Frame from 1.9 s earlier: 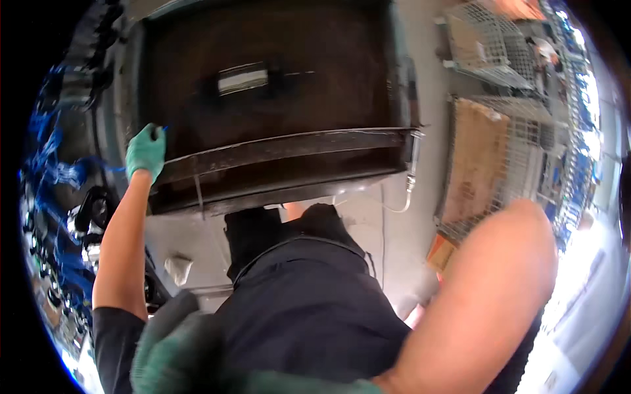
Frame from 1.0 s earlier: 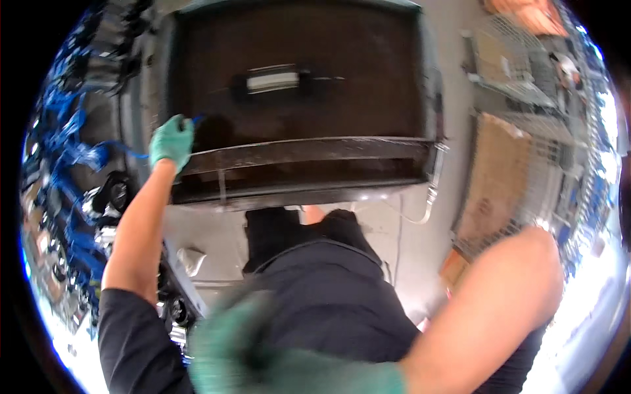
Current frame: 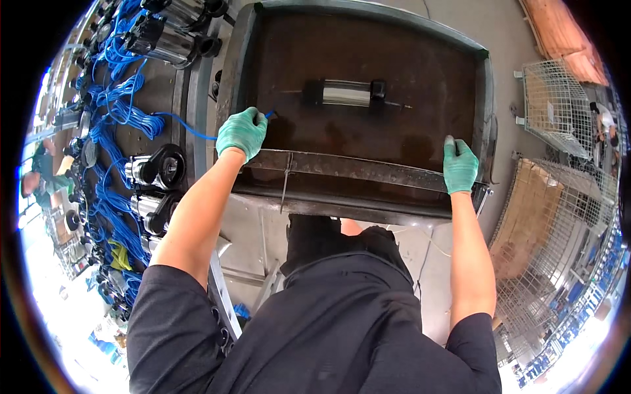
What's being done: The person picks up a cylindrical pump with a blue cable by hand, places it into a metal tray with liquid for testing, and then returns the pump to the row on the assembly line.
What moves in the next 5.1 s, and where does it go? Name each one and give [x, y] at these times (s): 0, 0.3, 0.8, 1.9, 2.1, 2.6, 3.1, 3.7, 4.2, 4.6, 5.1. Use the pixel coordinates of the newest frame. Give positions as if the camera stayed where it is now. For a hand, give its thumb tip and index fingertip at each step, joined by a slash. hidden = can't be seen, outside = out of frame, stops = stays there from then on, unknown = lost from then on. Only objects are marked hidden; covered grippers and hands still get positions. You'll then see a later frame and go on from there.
steel cylindrical pump with blue cable: [345, 94] [345, 94] [345, 94] [345, 94] [344, 92] [344, 94] [350, 100] [349, 166] [323, 189] [325, 185] [333, 187]
thin metal tube fitting: hidden hidden hidden hidden hidden hidden [288, 101] [237, 159] [242, 190] [252, 172] [263, 170]
left hand: [260, 115]/[255, 121] [266, 112]/[260, 113] [242, 110]/[234, 105] [264, 115]/[259, 119] [268, 115]/[263, 120] [273, 120]/[264, 123] [261, 102]/[256, 107] [169, 174]/[168, 171] [189, 219]/[186, 207] [236, 173]/[237, 160] [250, 156]/[253, 162]
right hand: [445, 140]/[448, 146] [451, 139]/[452, 147] [437, 132]/[436, 140] [400, 94]/[410, 87] [383, 82]/[391, 72] [381, 96]/[390, 78] [391, 94]/[402, 69] [411, 159]/[412, 152] [361, 193]/[368, 182] [363, 191]/[369, 179] [375, 191]/[374, 182]

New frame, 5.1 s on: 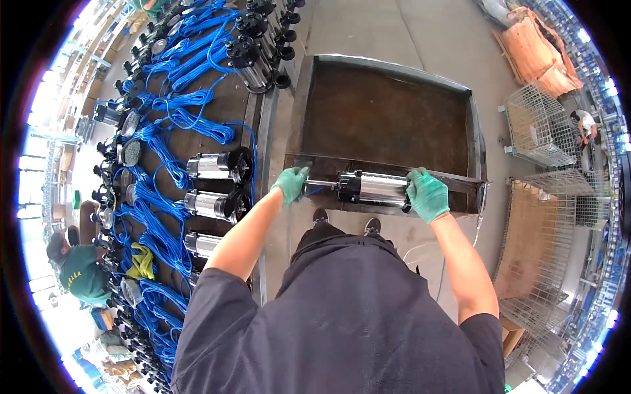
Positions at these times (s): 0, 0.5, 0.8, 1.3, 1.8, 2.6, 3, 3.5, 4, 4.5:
thin metal tube fitting: [319, 183] [322, 182] [321, 183] [320, 181] [318, 183] [300, 163] stops
left hand: [309, 171]/[308, 178] [313, 170]/[314, 183] [311, 182]/[311, 174] [312, 184]/[311, 175] [311, 179]/[314, 172] [282, 156]/[288, 174] [326, 182]/[321, 169] [346, 201]/[338, 175] stops
right hand: [412, 185]/[410, 179] [413, 184]/[413, 177] [413, 184]/[412, 178] [413, 184]/[411, 178] [412, 183]/[411, 177] [412, 183]/[410, 177] [426, 171]/[426, 166] [427, 206]/[427, 203] [420, 198]/[418, 204] [423, 201]/[415, 189]

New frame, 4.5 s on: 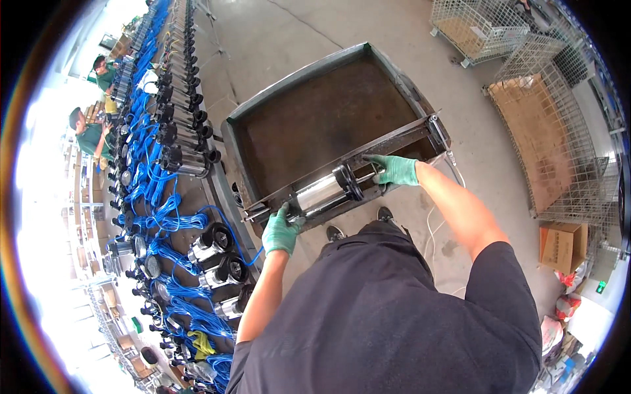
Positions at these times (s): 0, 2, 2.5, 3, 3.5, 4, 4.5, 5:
steel cylindrical pump with blue cable: [320, 194] [328, 191] [307, 193] [342, 181] [343, 180] [299, 197] [272, 191] [207, 189]
left hand: [302, 220]/[286, 204] [275, 242]/[268, 241] [249, 222]/[250, 222] [281, 197]/[280, 189] [282, 197]/[280, 190] [225, 208]/[220, 209] [207, 219]/[211, 202] [190, 243]/[191, 229]
right hand: [374, 179]/[365, 171] [405, 145]/[412, 137] [360, 164]/[357, 158] [374, 166]/[372, 161] [376, 167]/[373, 157] [363, 177]/[350, 167] [313, 185]/[310, 162] [213, 176]/[219, 161]

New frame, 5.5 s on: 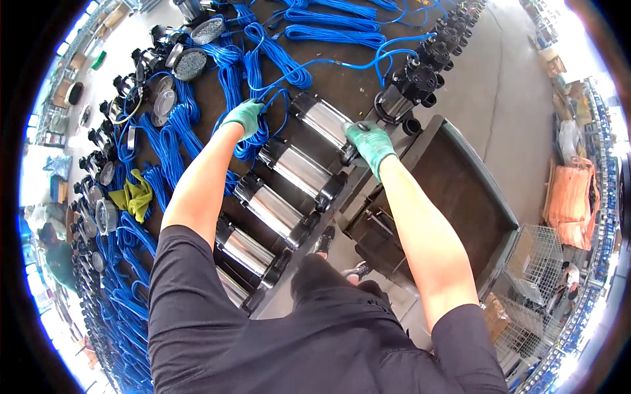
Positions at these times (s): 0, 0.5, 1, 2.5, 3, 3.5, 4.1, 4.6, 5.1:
steel cylindrical pump with blue cable: [323, 121] [349, 142] stops
left hand: [251, 118]/[261, 115] [271, 116]/[277, 114] [248, 96]/[252, 92] [369, 326]/[366, 324] [428, 338]/[422, 336] [470, 308]/[465, 306] [495, 256]/[492, 254] [517, 217]/[513, 218] [495, 183]/[490, 181]
right hand: [348, 126]/[354, 129] [370, 153]/[386, 147] [387, 336]/[384, 334] [386, 393]/[385, 392] [466, 347]/[465, 345] [528, 262]/[527, 260] [534, 207]/[532, 209] [499, 98]/[496, 98] [494, 85]/[492, 86]

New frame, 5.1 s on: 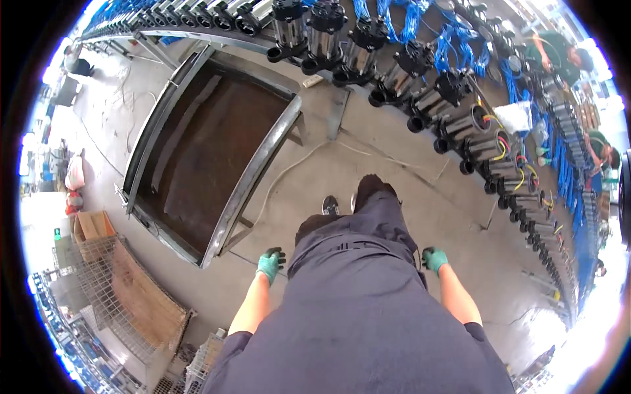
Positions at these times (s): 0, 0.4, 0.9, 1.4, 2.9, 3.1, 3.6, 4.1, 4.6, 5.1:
left hand: [276, 253]/[280, 248] [279, 256]/[280, 252] [306, 264]/[307, 261] [375, 316]/[372, 313] [412, 350]/[410, 346] [404, 350]/[403, 347] [417, 357]/[415, 354] [419, 349]/[416, 346] [407, 359]/[405, 355] [388, 365]/[387, 361]
right hand: [423, 250]/[422, 251] [422, 216]/[422, 215] [434, 185]/[434, 183] [393, 186]/[388, 181] [465, 286]/[461, 279] [463, 280]/[459, 273] [432, 281]/[428, 274] [421, 322]/[416, 315] [424, 323]/[419, 316] [402, 294]/[399, 287]

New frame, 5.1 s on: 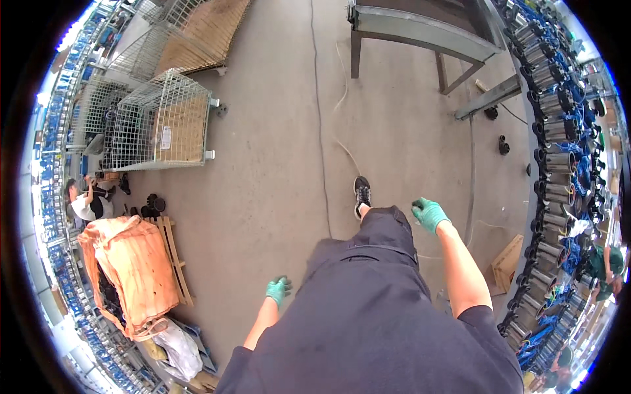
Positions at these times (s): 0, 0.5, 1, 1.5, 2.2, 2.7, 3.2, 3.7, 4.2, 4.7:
left hand: [283, 278]/[285, 275] [244, 213]/[247, 212] [216, 140]/[220, 141] [219, 155]/[223, 156] [221, 109]/[224, 111] [223, 57]/[226, 58] [235, 44]/[237, 47] [231, 40]/[233, 42] [214, 92]/[215, 96] [215, 29]/[218, 31]
right hand: [414, 209]/[414, 205] [389, 172]/[392, 171] unknown

